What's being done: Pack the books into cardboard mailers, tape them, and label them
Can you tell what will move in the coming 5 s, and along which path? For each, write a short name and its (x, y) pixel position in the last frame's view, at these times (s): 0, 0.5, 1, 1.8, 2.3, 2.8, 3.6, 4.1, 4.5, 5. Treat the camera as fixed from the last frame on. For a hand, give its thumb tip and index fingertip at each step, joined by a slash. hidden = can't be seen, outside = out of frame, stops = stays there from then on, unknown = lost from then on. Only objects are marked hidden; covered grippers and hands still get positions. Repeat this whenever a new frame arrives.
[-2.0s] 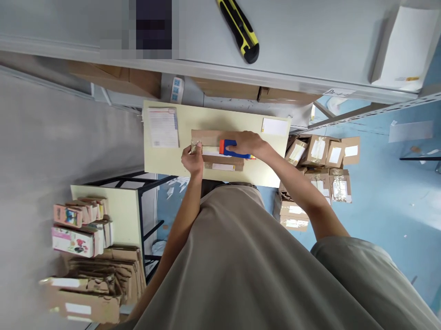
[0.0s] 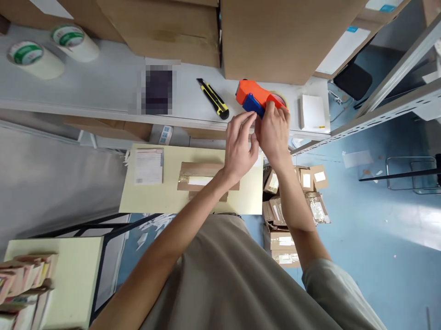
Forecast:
brown cardboard mailer box: (205, 177) (203, 180) (197, 180) (183, 178) (183, 178) (184, 178) (197, 180) (191, 172) stops
left hand: (257, 135)/(260, 111) (189, 170)/(181, 165) (183, 181)/(183, 180) (174, 178)/(175, 173) (177, 174)/(175, 180) (160, 180)/(166, 177) (173, 180)/(176, 181) (166, 168)/(167, 167) unknown
right hand: (254, 118)/(254, 107) (236, 165)/(240, 156) (219, 181)/(225, 181) (209, 180)/(214, 187) (203, 181)/(213, 188) unknown

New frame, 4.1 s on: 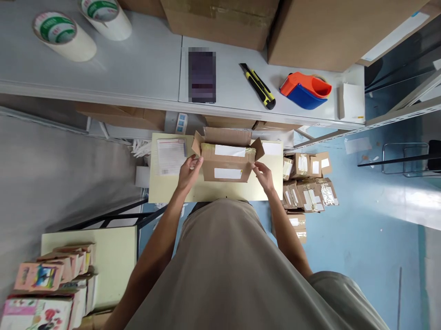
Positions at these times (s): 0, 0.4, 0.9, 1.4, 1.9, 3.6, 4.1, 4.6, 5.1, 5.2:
thin white books: (172, 157) (172, 157) (172, 157) (172, 157) (172, 157) (158, 155) (159, 156) (223, 161) (233, 174) (233, 174)
right hand: (252, 164)/(252, 164) (251, 170)/(250, 172) (242, 161)/(238, 154) (242, 153)/(240, 149) (242, 153)/(242, 151) (167, 162)/(170, 158) (179, 168)/(186, 165) (244, 163)/(259, 142) (242, 169)/(234, 167) (242, 169)/(235, 168)

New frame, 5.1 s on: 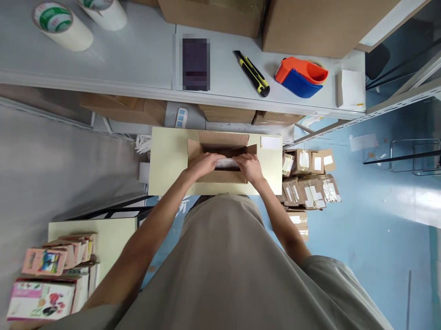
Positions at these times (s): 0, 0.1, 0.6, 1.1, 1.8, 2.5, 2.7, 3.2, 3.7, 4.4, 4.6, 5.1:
thin white books: (226, 163) (227, 164) (227, 165) (214, 156) (214, 156) (214, 156) (214, 156) hidden hidden hidden hidden hidden
left hand: (218, 162)/(227, 159) (220, 163)/(227, 161) (218, 163)/(225, 158) (179, 158)/(179, 149) (213, 171)/(212, 163) (205, 157)/(206, 156) (206, 158)/(206, 150) (205, 158)/(205, 149) (204, 157)/(206, 151) (200, 155)/(204, 151) (209, 153)/(211, 150) (279, 101)/(282, 103)
right hand: (238, 161)/(231, 159) (238, 161)/(232, 161) (238, 161)/(233, 163) (262, 159)/(258, 154) (233, 187)/(233, 167) (245, 160)/(245, 150) (242, 158)/(252, 141) (242, 155)/(245, 153) (243, 156)/(244, 155) (243, 158)/(243, 155) (244, 157)/(242, 153) (301, 84)/(307, 67)

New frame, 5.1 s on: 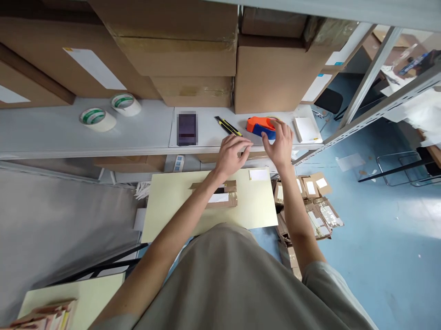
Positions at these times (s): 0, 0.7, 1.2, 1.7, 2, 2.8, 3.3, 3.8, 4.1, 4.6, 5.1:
brown cardboard mailer box: (219, 194) (219, 194) (219, 194) (219, 194) (219, 194) (219, 194) (228, 192) (231, 192) (233, 191) stops
orange and blue tape dispenser: (263, 127) (258, 132) (210, 183) (187, 199) (181, 204) (202, 211) (193, 193) (196, 191) (194, 191) (193, 194) (205, 194)
left hand: (249, 147)/(252, 148) (239, 158)/(241, 157) (204, 198)/(203, 192) (146, 195)/(165, 196) (145, 202)/(157, 201) (168, 202)/(175, 205) (191, 192)/(192, 196) (198, 194)/(197, 196) (201, 198)/(198, 196) (199, 201)/(202, 186) (204, 202)/(204, 194)
right hand: (264, 134)/(266, 122) (255, 143)/(259, 134) (202, 196)/(213, 182) (180, 213)/(193, 197) (172, 219)/(187, 202) (180, 218)/(201, 212) (175, 199)/(189, 195) (180, 194)/(191, 192) (176, 195)/(190, 192) (175, 200)/(190, 195) (186, 200)/(203, 194)

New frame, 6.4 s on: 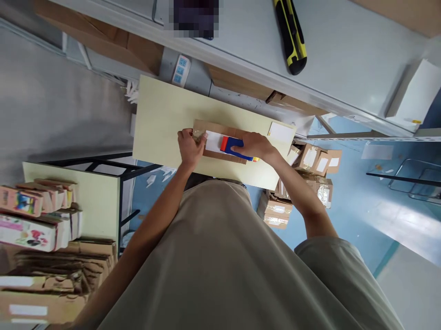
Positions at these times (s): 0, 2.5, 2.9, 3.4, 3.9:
brown cardboard mailer box: (219, 142) (227, 145) (233, 156) (233, 156) (224, 144)
orange and blue tape dispenser: (237, 148) hidden (332, 106) (355, 57) (354, 65)
left hand: (206, 133)/(194, 131) (216, 132)/(205, 121) (315, 135)/(335, 110) (325, 121)/(350, 96) (204, 139)/(189, 131)

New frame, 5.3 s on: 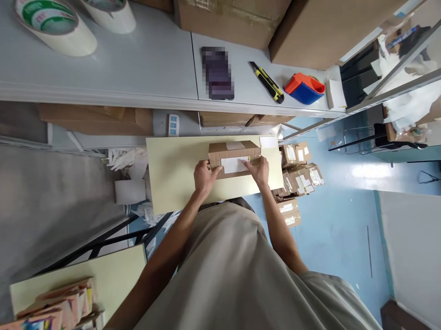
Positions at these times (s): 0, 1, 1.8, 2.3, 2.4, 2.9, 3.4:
brown cardboard mailer box: (234, 159) (225, 159) stops
white shipping label: (269, 142) (269, 142) (269, 142) (267, 140) (268, 139) (272, 138) (283, 137)
left hand: (219, 166)/(212, 165) (204, 184)/(200, 172) (256, 150)/(256, 148) (258, 148)/(256, 146) (259, 146)/(256, 145) (264, 142)/(262, 144) (275, 146)/(274, 140)
right hand: (242, 158)/(254, 157) (252, 169)/(251, 163) (270, 145)/(268, 145) (272, 143)/(270, 144) (273, 142)/(270, 144) (271, 144)/(271, 140) (279, 140)/(279, 137)

